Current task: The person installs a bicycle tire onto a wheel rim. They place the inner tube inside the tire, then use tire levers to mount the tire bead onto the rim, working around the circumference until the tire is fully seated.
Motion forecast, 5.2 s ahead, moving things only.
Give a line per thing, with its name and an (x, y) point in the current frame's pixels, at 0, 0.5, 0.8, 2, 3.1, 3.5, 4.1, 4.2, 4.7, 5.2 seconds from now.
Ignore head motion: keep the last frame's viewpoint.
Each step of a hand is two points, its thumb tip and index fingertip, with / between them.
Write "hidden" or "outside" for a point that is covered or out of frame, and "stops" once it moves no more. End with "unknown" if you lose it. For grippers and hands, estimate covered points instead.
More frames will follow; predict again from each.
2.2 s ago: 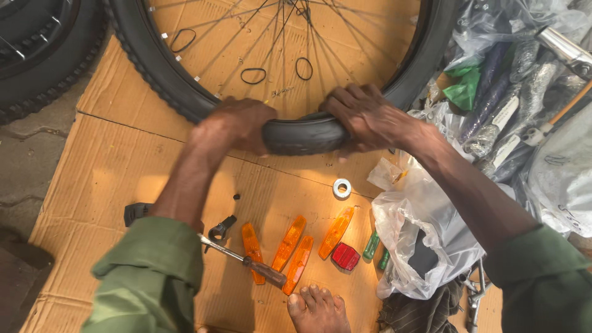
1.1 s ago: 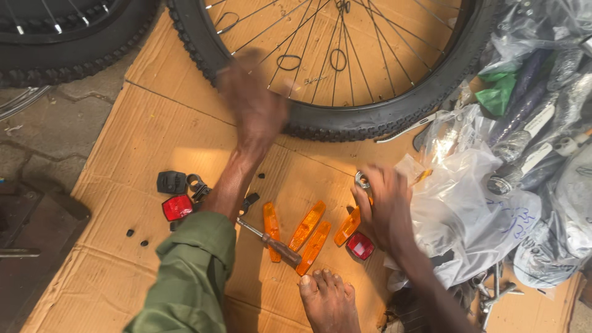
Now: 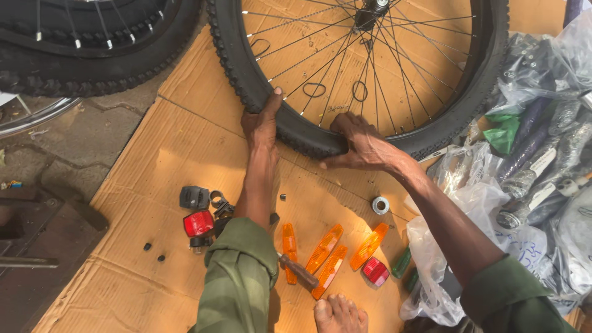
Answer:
bicycle wheel with black knobby tire: (361, 28) (343, 30) (335, 25) (370, 21) stops
left hand: (280, 91)/(268, 89) (271, 90)/(256, 88) (264, 91)/(251, 87) (259, 69)/(253, 75) (252, 42)/(241, 60) (247, 22)/(233, 40) outside/(213, 19) (240, 20)/(223, 40) (273, 60)/(239, 70) (297, 94)/(271, 85)
right hand: (324, 164)/(334, 132) (314, 139)/(315, 131) (308, 141)/(312, 133) (317, 135)/(322, 124) (338, 141)/(342, 129) (352, 140)/(343, 128) (348, 145)/(345, 116) (364, 162)/(360, 120) (344, 155)/(347, 126) (331, 123)/(327, 119)

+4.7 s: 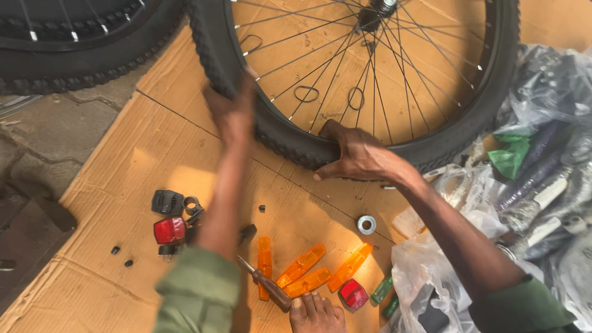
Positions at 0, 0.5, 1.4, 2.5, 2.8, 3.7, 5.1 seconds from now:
bicycle wheel with black knobby tire: (361, 30) (360, 32) (359, 32) (358, 38) (359, 37) (359, 41) (363, 43)
left hand: (250, 68)/(218, 74) (274, 106)/(251, 93) (253, 66)/(233, 66) (277, 108)/(240, 89) (278, 105)/(239, 86) (236, 34)/(202, 41) (259, 86)/(215, 84)
right hand: (319, 175)/(328, 141) (310, 138)/(310, 131) (307, 156)/(311, 124) (296, 140)/(289, 129) (290, 141)/(288, 125) (319, 172)/(322, 132) (311, 145)/(313, 125)

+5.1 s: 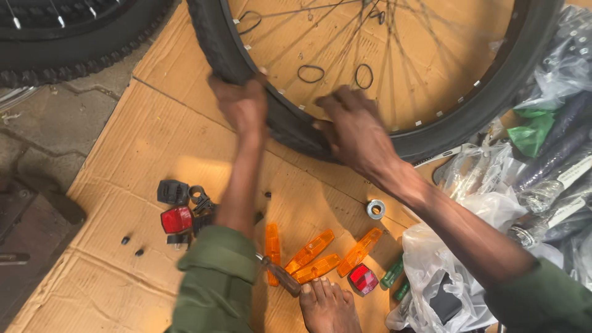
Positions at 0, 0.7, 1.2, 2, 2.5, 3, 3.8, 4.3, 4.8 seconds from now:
left hand: (260, 68)/(215, 68) (271, 75)/(261, 71) (261, 60)/(225, 72) (266, 72)/(258, 71) (271, 69)/(248, 75) (243, 37)/(197, 48) (292, 104)/(254, 87) (285, 98)/(246, 105) (285, 83)/(242, 95)
right hand: (318, 129)/(319, 108) (315, 135)/(317, 112) (311, 131)/(313, 109) (315, 129)/(312, 124) (303, 135)/(315, 114) (330, 166)/(337, 122) (306, 128)/(303, 120) (304, 123)/(303, 113) (323, 168)/(332, 120)

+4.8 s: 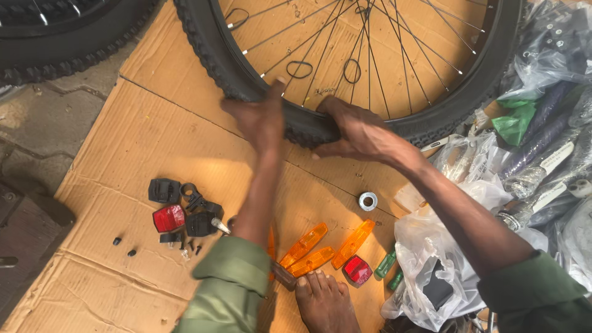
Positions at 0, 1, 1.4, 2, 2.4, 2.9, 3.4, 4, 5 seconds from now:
bicycle wheel with black knobby tire: (353, 13) (358, 4) outside (352, 33) (348, 32) (354, 25) (354, 17) (351, 21) (357, 23)
flat screwdriver with brown handle: (276, 268) (282, 248) (284, 240) (340, 107) (327, 86) (286, 133) (298, 139) (345, 97) (300, 146)
left hand: (275, 78)/(234, 91) (270, 73)/(232, 83) (275, 88)/(245, 82) (274, 88)/(244, 82) (272, 89)/(244, 81) (270, 89)/(235, 76) (240, 79)/(234, 78) (277, 85)/(260, 90) (271, 82)/(248, 84)
right hand: (315, 159)/(322, 112) (278, 257)/(280, 243) (293, 252)/(287, 239) (348, 115)/(339, 103) (332, 100)/(322, 87) (295, 157)/(295, 132) (323, 169)/(308, 134) (352, 106)/(341, 95) (319, 182)/(315, 149)

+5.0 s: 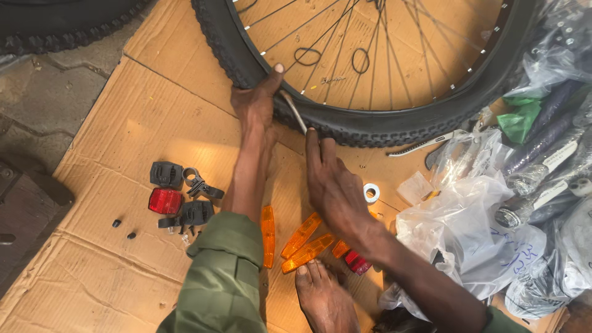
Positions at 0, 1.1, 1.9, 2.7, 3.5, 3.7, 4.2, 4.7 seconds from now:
bicycle wheel with black knobby tire: (368, 11) (369, 1) outside outside (366, 2) outside outside outside
flat screwdriver with brown handle: (306, 132) (310, 72) (344, 95) (307, 72) (340, 99) (349, 83) (322, 57) (296, 124)
left hand: (279, 68)/(255, 69) (272, 71)/(249, 64) (250, 38)/(221, 53) (270, 66)/(243, 61) (260, 46)/(236, 50) (277, 59)/(264, 63) (273, 64)/(252, 58) (270, 63)/(251, 55)
right hand: (323, 171)/(321, 137) (304, 70)/(309, 74) (347, 106)/(341, 91) (311, 64)/(310, 62) (338, 106)/(338, 91) (353, 87)/(343, 81) (321, 52)/(335, 61) (302, 165)/(301, 124)

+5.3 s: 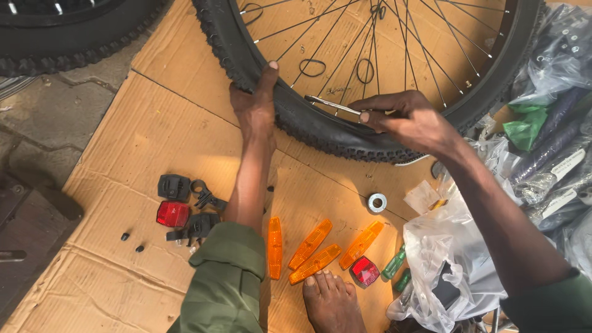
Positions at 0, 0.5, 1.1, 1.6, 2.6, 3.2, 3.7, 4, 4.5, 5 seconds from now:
bicycle wheel with black knobby tire: (372, 15) (372, 2) (373, 2) (372, 9) (372, 21) (371, 11) (367, 11) (370, 16) outside outside
flat screwdriver with brown handle: (360, 114) (369, 114) (339, 163) (314, 204) (304, 158) stops
orange spoke reflector: (275, 248) (275, 248) (275, 248) (275, 248) (275, 248) (275, 248) (275, 248) (275, 248) (276, 251) (324, 171)
small dark screw: hidden hidden hidden hidden hidden hidden (269, 166) (281, 171) (287, 170) (287, 170)
left hand: (274, 65)/(255, 71) (273, 67)/(251, 70) (268, 65)/(252, 62) (268, 58)/(243, 69) (262, 57)/(233, 61) (250, 42)/(233, 42) (253, 43)/(227, 43) (252, 44)/(226, 45) (265, 51)/(231, 48) (264, 57)/(226, 62)
right hand: (368, 119)/(353, 106) (375, 114)/(362, 108) (338, 111)/(340, 106) (328, 219)/(315, 198) (304, 231)/(283, 219) (200, 283)/(188, 265) (269, 187)/(260, 173) (290, 166)/(284, 160) (291, 256)/(271, 250) (336, 189)/(335, 167)

